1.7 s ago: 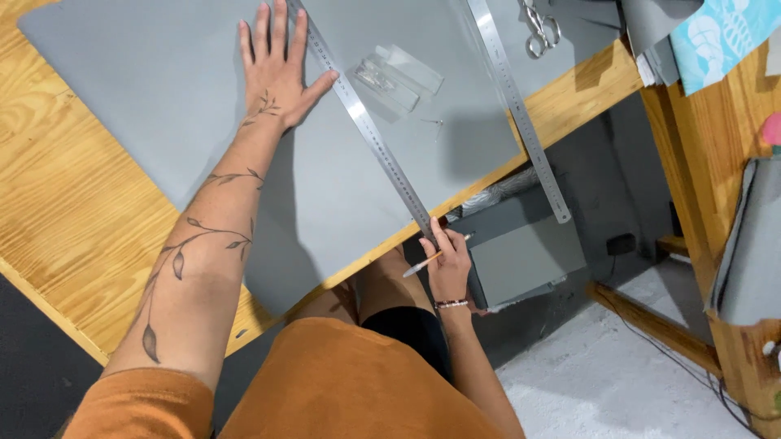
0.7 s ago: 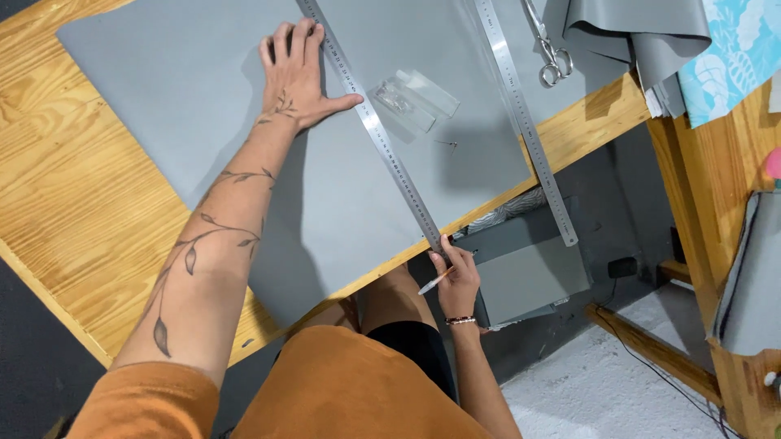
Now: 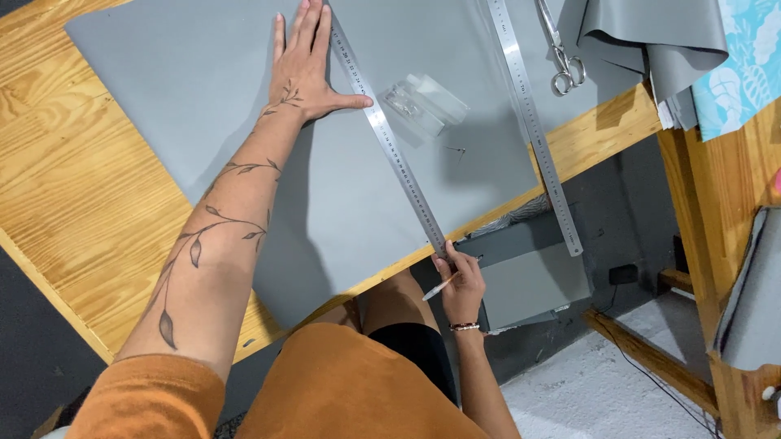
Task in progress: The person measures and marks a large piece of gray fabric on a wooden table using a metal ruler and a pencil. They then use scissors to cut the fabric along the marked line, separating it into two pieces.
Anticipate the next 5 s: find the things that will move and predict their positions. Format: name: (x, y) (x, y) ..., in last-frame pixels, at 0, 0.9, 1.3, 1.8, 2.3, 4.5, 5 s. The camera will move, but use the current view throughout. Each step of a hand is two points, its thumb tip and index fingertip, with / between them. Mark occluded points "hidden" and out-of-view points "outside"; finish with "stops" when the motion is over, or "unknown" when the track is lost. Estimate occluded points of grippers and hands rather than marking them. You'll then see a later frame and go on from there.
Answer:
orange pen with clear cap: (448, 280) (449, 280) (448, 279) (447, 280) (449, 268) (446, 241) (445, 240)
right hand: (437, 261)/(447, 242) (438, 260)/(450, 243) (439, 259)/(450, 242) (440, 259)/(450, 243) (447, 250)/(444, 235) (436, 227)/(439, 218) (437, 226)/(439, 219)

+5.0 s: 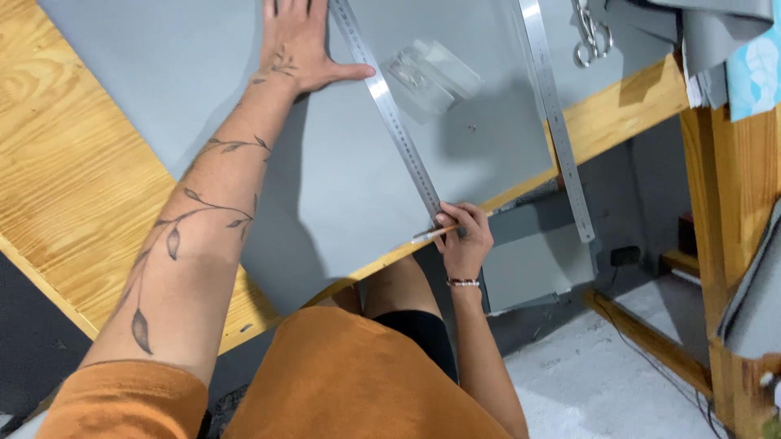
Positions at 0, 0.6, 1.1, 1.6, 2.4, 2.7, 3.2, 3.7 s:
shorter metal ruler: (378, 88) (363, 64) (364, 65) (367, 73) stops
orange pen with clear cap: (448, 228) (447, 229) (452, 228) (486, 193) outside outside outside outside
right hand: (440, 213)/(442, 206) (439, 214)/(441, 205) (438, 214)/(440, 208) (459, 178)/(459, 165) outside outside outside outside

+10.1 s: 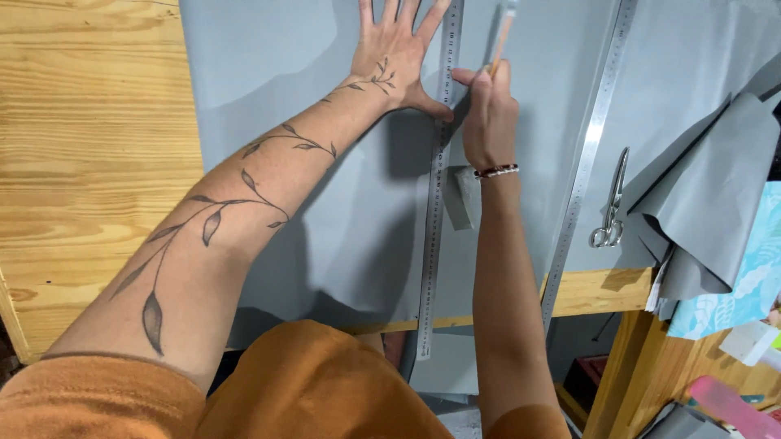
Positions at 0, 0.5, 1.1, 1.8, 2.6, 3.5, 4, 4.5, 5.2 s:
shorter metal ruler: (439, 156) (439, 158) (439, 160) (441, 152) (516, 181) (584, 205) (578, 202) stops
orange pen with clear cap: (499, 49) (475, 72) (446, 36) (485, 261) (538, 348) (561, 244) (555, 223) stops
sewing pin: hidden hidden hidden hidden hidden hidden hidden (488, 251) (515, 258)
left hand: (452, 121)/outside (457, 121)/outside (451, 112)/outside (452, 121)/outside (375, 312)/(381, 284) (388, 318)/(394, 300) (411, 298)/(416, 281) (417, 289)/(424, 273) (402, 318)/(412, 305)
right hand: (486, 72)/(471, 85) (461, 81)/(452, 82) (454, 28)/(437, 24) (476, 270)/(458, 278) (512, 331)/(509, 352) (546, 253)/(548, 259) (536, 240)/(547, 231) (484, 252)/(489, 250) (505, 264)/(510, 261)

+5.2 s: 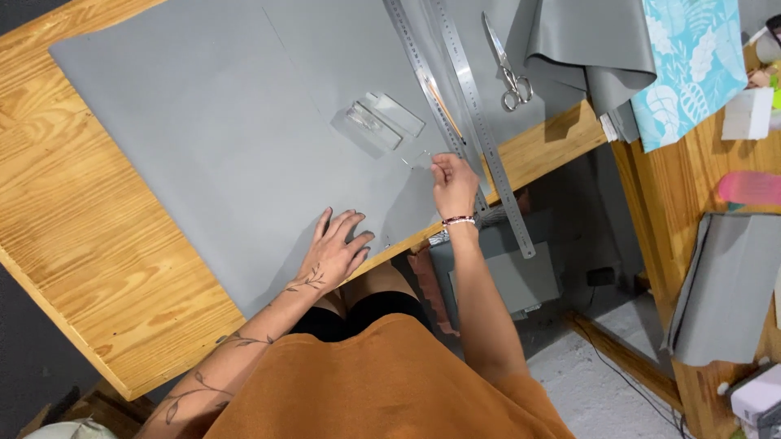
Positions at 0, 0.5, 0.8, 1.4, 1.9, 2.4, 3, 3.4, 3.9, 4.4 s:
sewing pin: (428, 155) (382, 220) (372, 221) (372, 221) (372, 221) (372, 221) (369, 219) (368, 215) (372, 213) hidden
left hand: (365, 249)/(370, 236) (369, 256)/(375, 237) (372, 259)/(375, 236) (366, 248)/(365, 216) (367, 237)/(362, 208) (366, 234)/(360, 203) (366, 229)/(360, 204) (366, 227)/(362, 210) (366, 230)/(367, 212) (353, 213)/(356, 197)
right hand: (434, 167)/(435, 162) (389, 218)/(389, 217) (376, 223)/(377, 221) (375, 226)/(376, 223) (376, 226)/(377, 222) (377, 222)/(377, 220) (375, 219)/(375, 216) (374, 215)/(376, 211) (404, 189)/(407, 185) (408, 157)/(413, 160)

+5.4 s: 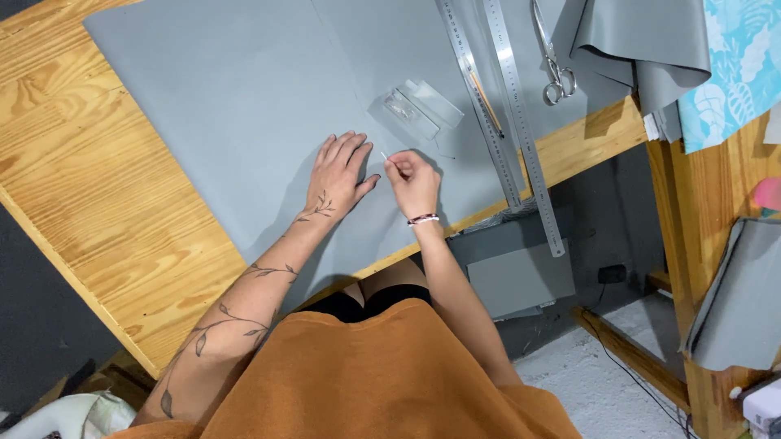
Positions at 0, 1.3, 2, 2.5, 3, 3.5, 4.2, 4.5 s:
sewing pin: (384, 157) (375, 150) (375, 148) (371, 146) (377, 142) (377, 142) hidden hidden
sewing pin: (448, 156) (448, 156) (448, 156) (448, 156) (447, 161) (446, 165) (352, 102) (348, 104)
left hand: (377, 176)/(371, 147) (373, 178)/(361, 128) (371, 169)/(363, 129) (369, 160)/(365, 135) (376, 164)/(373, 139) (355, 128)/(353, 103) (346, 110)/(338, 79) (345, 109)/(336, 74)
right hand: (389, 162)/(391, 160) (380, 155)/(378, 152) (378, 153)/(378, 150) (377, 148)/(379, 145) (409, 157)/(422, 160) (448, 162)/(456, 168) (355, 100)/(355, 102) (356, 101)/(355, 100)

